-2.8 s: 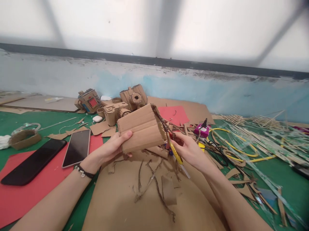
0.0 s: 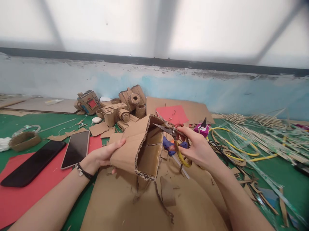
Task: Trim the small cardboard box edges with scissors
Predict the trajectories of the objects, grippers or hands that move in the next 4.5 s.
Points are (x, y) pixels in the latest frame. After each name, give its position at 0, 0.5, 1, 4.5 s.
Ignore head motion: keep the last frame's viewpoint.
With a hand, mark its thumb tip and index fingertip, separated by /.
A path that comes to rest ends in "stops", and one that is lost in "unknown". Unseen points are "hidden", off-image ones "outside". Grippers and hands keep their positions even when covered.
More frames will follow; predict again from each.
small open cardboard box: (139, 146) (135, 150) (133, 149) (138, 141)
left hand: (128, 141)/(134, 155) (123, 142)/(121, 160) (121, 141)/(121, 161) (130, 130)/(137, 145)
right hand: (171, 142)/(171, 135) (171, 145)/(173, 140) (169, 143)/(176, 144) (162, 138)/(175, 140)

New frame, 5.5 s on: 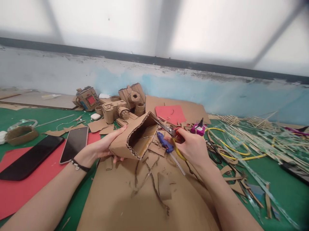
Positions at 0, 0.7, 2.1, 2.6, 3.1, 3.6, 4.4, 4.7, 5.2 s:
small open cardboard box: (135, 137) (135, 145) (139, 130) (140, 132) (141, 133) (141, 132) (141, 137) (140, 138) (140, 140)
left hand: (128, 129)/(132, 148) (128, 133)/(131, 154) (138, 141)/(132, 122) (138, 144)/(134, 128) (137, 142)/(134, 125) (138, 142)/(134, 126) (136, 148)/(137, 132) (135, 149)/(136, 134) (134, 151)/(137, 134)
right hand: (164, 135)/(178, 141) (163, 139)/(175, 141) (165, 134)/(174, 138) (165, 136)/(178, 140) (165, 135)/(177, 139) (167, 135)/(179, 141) (168, 138)/(182, 141) (169, 140)/(186, 143) (167, 140)/(181, 144)

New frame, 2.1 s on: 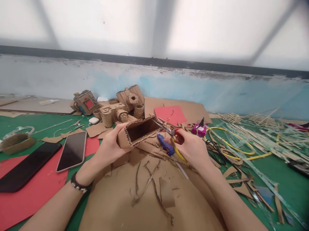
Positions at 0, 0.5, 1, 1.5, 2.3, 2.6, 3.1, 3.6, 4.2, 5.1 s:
small open cardboard box: (138, 133) (139, 135) (140, 136) (140, 135) (140, 140) (140, 141) (139, 143) (138, 146) (140, 150) (139, 146)
scissors with red and yellow handles: (172, 133) (173, 135) (172, 135) (174, 135) (175, 138) (176, 138) (174, 140) (173, 141) (172, 145) (171, 142)
left hand: (137, 145)/(131, 125) (137, 148)/(133, 131) (136, 146)/(133, 128) (137, 146)/(133, 129) (136, 152)/(136, 135) (134, 154)/(135, 137) (133, 156)/(136, 138) (132, 157)/(136, 142) (133, 163)/(138, 144) (132, 159)/(134, 140)
right hand: (165, 137)/(175, 140) (165, 138)/(179, 142) (165, 138)/(177, 141) (168, 137)/(180, 143) (168, 141)/(183, 143) (170, 142)/(187, 145) (168, 143)/(182, 146) (167, 145)/(182, 147) (165, 149)/(179, 149) (165, 149)/(175, 147)

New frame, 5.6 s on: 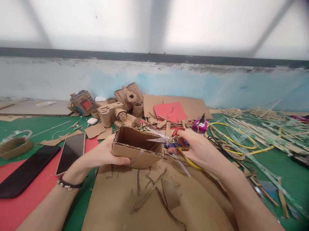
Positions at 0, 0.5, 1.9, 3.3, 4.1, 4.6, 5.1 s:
small open cardboard box: (138, 146) (140, 149) (140, 151) (143, 147) (138, 137) (131, 127) (135, 130)
scissors with red and yellow handles: (171, 141) (170, 140) (167, 138) (164, 133) (177, 128) (181, 126) (168, 133)
left hand: (133, 162)/(136, 140) (134, 162)/(137, 142) (134, 165)/(139, 142) (137, 162)/(141, 141) (133, 148)/(132, 127) (130, 131)/(120, 121) (136, 135)/(124, 122)
right hand: (166, 145)/(181, 147) (165, 145)/(181, 147) (171, 141)/(177, 144) (173, 136)/(172, 138) (165, 135)/(181, 134) (172, 130)/(184, 130) (165, 140)/(169, 133)

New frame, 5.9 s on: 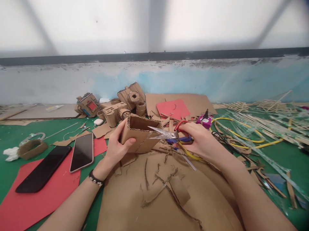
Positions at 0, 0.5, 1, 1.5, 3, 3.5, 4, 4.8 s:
small open cardboard box: (141, 134) (143, 136) (143, 136) (145, 138) stops
scissors with red and yellow handles: (174, 135) (173, 139) (172, 140) (170, 142) (169, 139) (170, 139) (169, 139) (166, 136)
left hand: (135, 138)/(129, 118) (134, 140)/(130, 119) (137, 142)/(130, 121) (138, 144)/(131, 121) (141, 142)/(132, 123) (142, 142)/(133, 123) (141, 140)/(132, 123) (139, 140)/(132, 123)
right hand: (173, 142)/(177, 135) (172, 144)/(176, 140) (171, 146)/(175, 140) (168, 149)/(174, 141) (168, 145)/(175, 140) (170, 146)/(176, 140) (169, 145)/(174, 141) (163, 142)/(175, 137)

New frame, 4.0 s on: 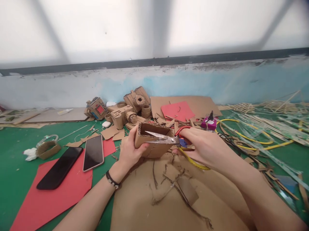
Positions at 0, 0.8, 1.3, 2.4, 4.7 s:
small open cardboard box: (154, 140) (153, 140) (153, 140) hidden (148, 130)
scissors with red and yellow handles: (175, 140) (172, 138) (171, 136) (179, 129) (179, 134)
right hand: (175, 146)/(181, 142) (170, 143)/(181, 139) (171, 141)/(180, 138) (179, 132)/(189, 133) (168, 139)/(171, 136)

